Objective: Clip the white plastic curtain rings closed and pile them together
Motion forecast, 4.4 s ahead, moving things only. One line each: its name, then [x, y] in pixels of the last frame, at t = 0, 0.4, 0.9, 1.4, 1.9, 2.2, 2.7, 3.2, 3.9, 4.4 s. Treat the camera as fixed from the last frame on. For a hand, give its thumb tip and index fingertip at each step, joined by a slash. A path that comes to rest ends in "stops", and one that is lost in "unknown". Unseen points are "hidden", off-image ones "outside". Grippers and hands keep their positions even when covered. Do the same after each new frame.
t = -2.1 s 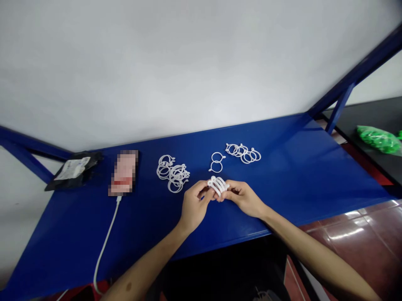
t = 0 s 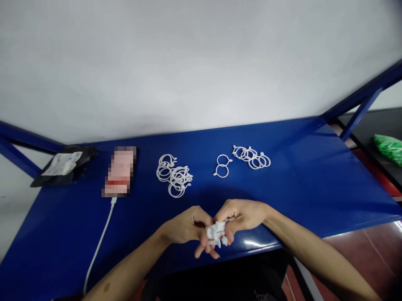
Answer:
bunch of white curtain rings: [217, 233] [212, 222] hidden hidden hidden hidden hidden hidden hidden hidden
pair of white curtain rings: [222, 166] [222, 166] [222, 166] [228, 166] [225, 164] [213, 190] [210, 201] [210, 206] [209, 206] hidden
left hand: [212, 241]/[205, 245] [207, 233]/[201, 240] [184, 180]/[182, 177] [176, 175]/[173, 170] [178, 179]/[178, 174] [209, 195]/[210, 189] [208, 208]/[210, 210] [203, 214]/[208, 222] [209, 211]/[206, 219] [190, 186]/[197, 175]
right hand: [223, 243]/[225, 243] [222, 229]/[225, 234] [225, 168]/[224, 162] [234, 161]/[230, 161] [222, 158]/[222, 164] [214, 184]/[211, 185] [212, 195]/[208, 192] [217, 204]/[216, 209] [212, 203]/[210, 205] [238, 147]/[237, 148]

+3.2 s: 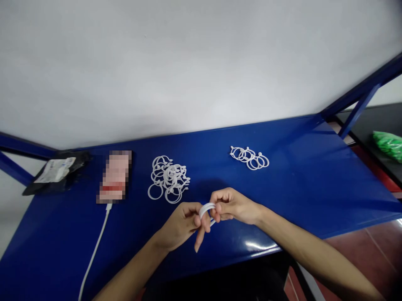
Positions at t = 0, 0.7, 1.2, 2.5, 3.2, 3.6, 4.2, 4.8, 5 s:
small bunch of white curtain rings: hidden [238, 153] [237, 154] [205, 198] hidden hidden hidden hidden hidden
small bunch of white curtain rings: hidden hidden hidden [246, 157] [246, 157] [243, 154] [203, 214] [212, 243] [214, 250]
left hand: [200, 219]/[206, 228] [206, 216]/[204, 224] [188, 190]/[194, 178] [206, 203]/[213, 207] [193, 192]/[196, 186] [193, 193]/[196, 181] [192, 204]/[204, 190] [218, 237]/[209, 249] [214, 244]/[206, 257]
right hand: [214, 208]/[214, 213] [209, 207]/[208, 209] [235, 147]/[235, 149] [207, 191]/[201, 197] [239, 164]/[242, 156] [241, 158]/[240, 159] [212, 215]/[211, 218] [214, 240]/[222, 249] [218, 243]/[228, 254]

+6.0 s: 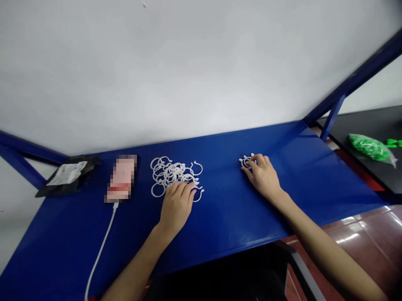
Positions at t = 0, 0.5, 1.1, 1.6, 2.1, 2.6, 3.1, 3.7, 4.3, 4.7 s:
bunch of three white curtain rings: [247, 161] [255, 158] [222, 185] [209, 221] [209, 226] hidden hidden hidden hidden hidden
left hand: [195, 190]/[196, 185] [194, 190]/[194, 182] [201, 197]/[204, 184] [213, 234]/[214, 239] [207, 235]/[203, 255] [183, 182]/[182, 172] [182, 173]/[178, 158] [181, 174]/[178, 158] [193, 182]/[196, 175] [194, 183]/[198, 182]
right hand: [244, 166]/[246, 164] [256, 159]/[257, 162] [226, 190]/[226, 193] [218, 222]/[218, 227] [222, 234]/[230, 238] [224, 170]/[222, 169] [183, 202]/[187, 168] [188, 189]/[189, 152] [205, 182]/[199, 171] [209, 181]/[204, 170]

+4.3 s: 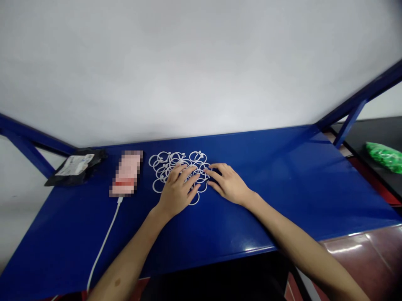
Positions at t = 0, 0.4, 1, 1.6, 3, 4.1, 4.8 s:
white curtain ring: hidden hidden [207, 194] [208, 198] [237, 159] stops
white curtain ring: hidden hidden hidden hidden [218, 181] [234, 172] [234, 172]
white curtain ring: hidden hidden hidden hidden hidden [210, 194] [240, 163]
left hand: [197, 183]/[200, 175] [199, 183]/[202, 183] [210, 201]/[208, 185] [208, 198]/[209, 187] [205, 194]/[208, 189] [208, 202]/[208, 202] [202, 174]/[207, 171]
right hand: [209, 183]/[204, 171] [214, 182]/[209, 171] [212, 192]/[212, 190] [214, 196]/[209, 194] [225, 177]/[221, 177] [220, 192]/[214, 181] [246, 158]/[243, 159]

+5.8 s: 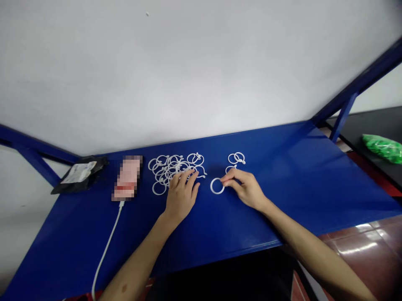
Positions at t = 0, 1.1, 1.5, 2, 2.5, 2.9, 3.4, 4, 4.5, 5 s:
white curtain ring: [217, 186] [248, 165] [248, 165] [248, 165] [248, 165] [248, 165] hidden hidden hidden hidden
white curtain ring: hidden [207, 188] [212, 189] [244, 160] [236, 177] stops
white curtain ring: hidden hidden hidden hidden hidden [213, 186] [232, 173] [246, 160] [248, 160] hidden
white curtain ring: hidden hidden hidden hidden [198, 158] [198, 158] [198, 158] [214, 171] [218, 201] [244, 163]
left hand: [197, 182]/[200, 173] [211, 195]/[211, 196] [215, 196]/[216, 196] [195, 163]/[193, 162] [200, 169]/[198, 171] [216, 194]/[215, 196] [206, 168]/[204, 164] [211, 179]/[215, 180] [208, 205]/[215, 205] [183, 177]/[184, 174]
right hand: [223, 181]/[222, 182] [218, 189]/[212, 185] [218, 189]/[213, 186] [250, 157]/[247, 159] [247, 157]/[246, 154] [219, 190]/[214, 182] [238, 167]/[236, 170] [247, 158]/[243, 155] [220, 192]/[217, 193] [249, 156]/[247, 159]

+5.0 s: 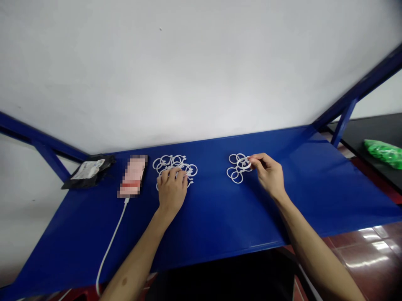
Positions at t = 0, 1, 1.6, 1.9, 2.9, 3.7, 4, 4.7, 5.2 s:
white curtain ring: [245, 164] [252, 158] [252, 158] [252, 158] [252, 158] [252, 158] [252, 158] [252, 158] hidden
white curtain ring: hidden [228, 175] [242, 166] [245, 166] hidden hidden hidden hidden hidden
white curtain ring: hidden hidden [196, 175] [204, 183] [241, 165] [241, 166] [241, 166] hidden hidden
white curtain ring: hidden hidden hidden hidden hidden [211, 191] [208, 186] [232, 169] [242, 161]
left hand: [186, 176]/[187, 174] [193, 178]/[189, 170] [193, 178]/[194, 179] [200, 183]/[199, 172] [187, 179]/[187, 177] [211, 196]/[211, 192] [208, 194]/[209, 188] [180, 184]/[177, 185] [184, 182]/[183, 177]
right hand: [250, 157]/[248, 160] [236, 170]/[236, 173] [239, 166]/[238, 161] [210, 200]/[208, 187] [248, 161]/[247, 163] [210, 202]/[210, 190] [211, 196]/[211, 190] [239, 165]/[239, 164] [246, 158]/[242, 157]

